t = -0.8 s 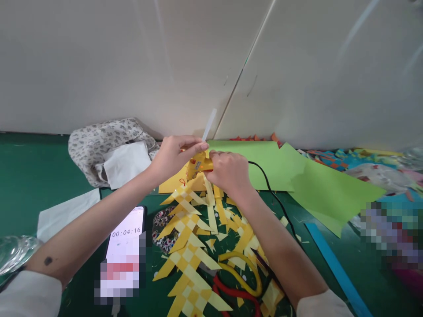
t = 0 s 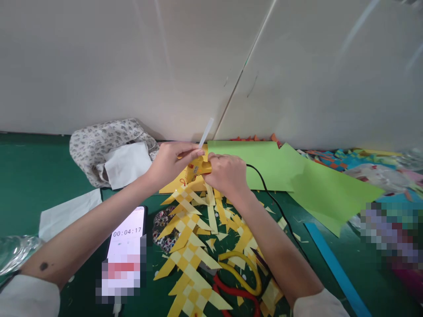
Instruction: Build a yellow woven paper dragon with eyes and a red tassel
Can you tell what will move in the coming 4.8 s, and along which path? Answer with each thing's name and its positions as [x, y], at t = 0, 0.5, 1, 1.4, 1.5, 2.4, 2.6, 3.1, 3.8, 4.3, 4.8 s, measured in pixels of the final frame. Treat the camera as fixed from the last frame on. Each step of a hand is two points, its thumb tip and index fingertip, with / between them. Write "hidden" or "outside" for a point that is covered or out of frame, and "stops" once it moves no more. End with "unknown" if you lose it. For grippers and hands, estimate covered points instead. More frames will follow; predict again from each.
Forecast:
left hand: [204, 151]/[202, 158] [202, 154]/[202, 158] [201, 154]/[200, 162] [201, 155]/[200, 162] [200, 155]/[200, 162] [197, 157]/[197, 162] [197, 157]/[199, 162] [198, 157]/[198, 162] [199, 158]/[200, 163] [199, 156]/[201, 160] [167, 153]/[172, 133]

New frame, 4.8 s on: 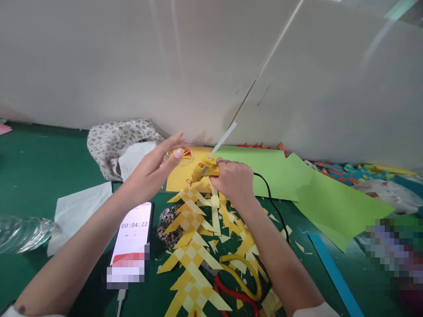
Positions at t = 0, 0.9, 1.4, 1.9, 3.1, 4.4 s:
yellow hot glue gun: [206, 167] [238, 164] [254, 197] [243, 201] stops
left hand: [183, 153]/[188, 135] [195, 189]/[198, 173] [162, 160]/[135, 147] [174, 164]/[175, 156] [185, 180]/[173, 188] outside
right hand: [216, 172]/[218, 167] [239, 174]/[251, 169] [259, 211]/[265, 208] [239, 209]/[243, 189] [241, 175]/[240, 184] unknown

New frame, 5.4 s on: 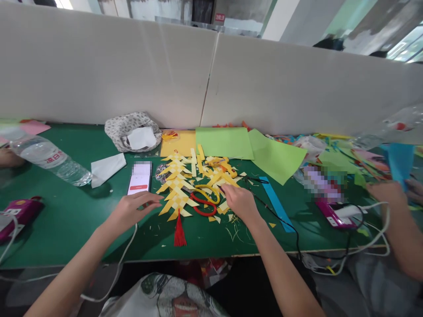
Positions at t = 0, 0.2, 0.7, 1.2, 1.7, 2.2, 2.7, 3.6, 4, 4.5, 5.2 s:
left hand: [155, 203]/[162, 202] [150, 207]/[156, 207] [157, 216]/[161, 220] [159, 216]/[157, 216] [163, 202]/[162, 203] [178, 199]/[168, 202] [179, 202]/[171, 196] [163, 205]/[152, 197] [165, 203]/[157, 198] [160, 202]/[159, 198] [151, 203]/[159, 197]
right hand: [225, 190]/[220, 189] [216, 192]/[211, 188] [186, 216]/[193, 215] [187, 214]/[193, 222] [196, 207]/[199, 214] [196, 206]/[199, 213] [195, 202]/[200, 204] [198, 201]/[201, 203] [244, 179]/[243, 176] [253, 194]/[251, 201] [238, 193]/[235, 199]

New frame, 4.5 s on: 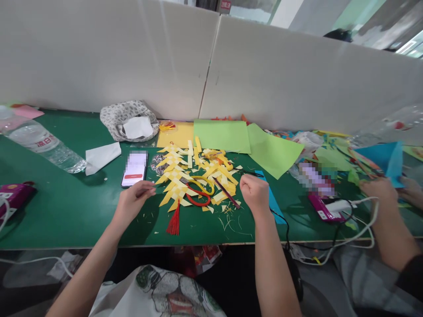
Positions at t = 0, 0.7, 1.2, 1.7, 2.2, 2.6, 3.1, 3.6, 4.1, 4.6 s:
yellow woven paper dragon with red tassel: [174, 176] [174, 176] [174, 176] [174, 170] [173, 145] [194, 138] [204, 135] [200, 124] [190, 137] [194, 139]
left hand: [154, 190]/[153, 187] [145, 190]/[154, 186] [153, 195]/[157, 195] [152, 191]/[154, 189] [160, 188]/[162, 169] [174, 180]/[177, 171] [170, 155]/[174, 162] unknown
right hand: [247, 185]/[244, 192] [232, 183]/[229, 190] [179, 152]/[182, 149] [172, 147]/[176, 143] [182, 137]/[189, 133] [199, 122]/[212, 121] [226, 117]/[230, 111] [216, 119]/[220, 114] [212, 134]/[213, 132] [225, 164]/[226, 159]

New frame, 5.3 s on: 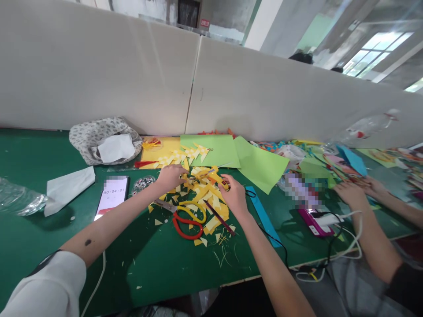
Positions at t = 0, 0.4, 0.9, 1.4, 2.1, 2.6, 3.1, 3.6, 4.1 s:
yellow hot glue gun: [215, 176] [221, 173] [232, 174] stops
pink pen-shaped craft knife: [219, 217] [219, 217] [219, 217] [219, 217] [219, 217] [219, 217] [218, 217] [225, 214] [237, 210]
left hand: [185, 179]/[188, 175] [183, 185]/[182, 189] [175, 190]/[164, 197] [176, 200]/[178, 189] [172, 211]/[174, 206] [161, 205]/[166, 198] [164, 208]/[167, 206] [166, 209]/[161, 211] [168, 214]/[173, 201]
right hand: [221, 184]/[220, 175] [228, 182]/[229, 174] [240, 182]/[241, 178] [199, 197]/[199, 196] [201, 197]/[202, 188] [238, 187]/[240, 182] [213, 216]/[222, 219] [221, 195]/[225, 193] [201, 197]/[203, 200]

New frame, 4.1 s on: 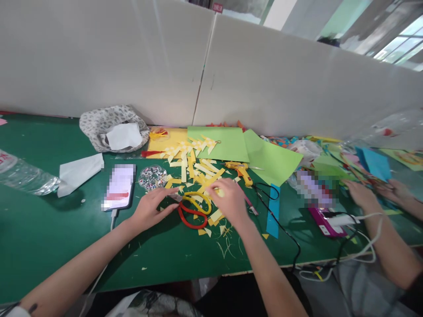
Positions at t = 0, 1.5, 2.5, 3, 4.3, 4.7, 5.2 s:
red and yellow scissors: [190, 208] [190, 208] [190, 208] [190, 208] [183, 204] [186, 216] [190, 217]
yellow paper strip: hidden [171, 196] [181, 204] [181, 204] [149, 169] [169, 183] [174, 203]
pale yellow paper strip: hidden hidden [227, 170] [180, 199] hidden [176, 203] [182, 207]
left hand: [174, 204]/[179, 191] [175, 198]/[174, 194] [166, 194]/[166, 202] [171, 209]/[171, 209] [157, 183]/[156, 189] [166, 200]/[165, 205] [163, 209]/[167, 207]
right hand: [208, 188]/[210, 191] [181, 214]/[179, 208] [228, 175]/[228, 175] [187, 202]/[189, 204] [170, 214]/[169, 217] [181, 206]/[182, 208] [186, 209]/[189, 213]

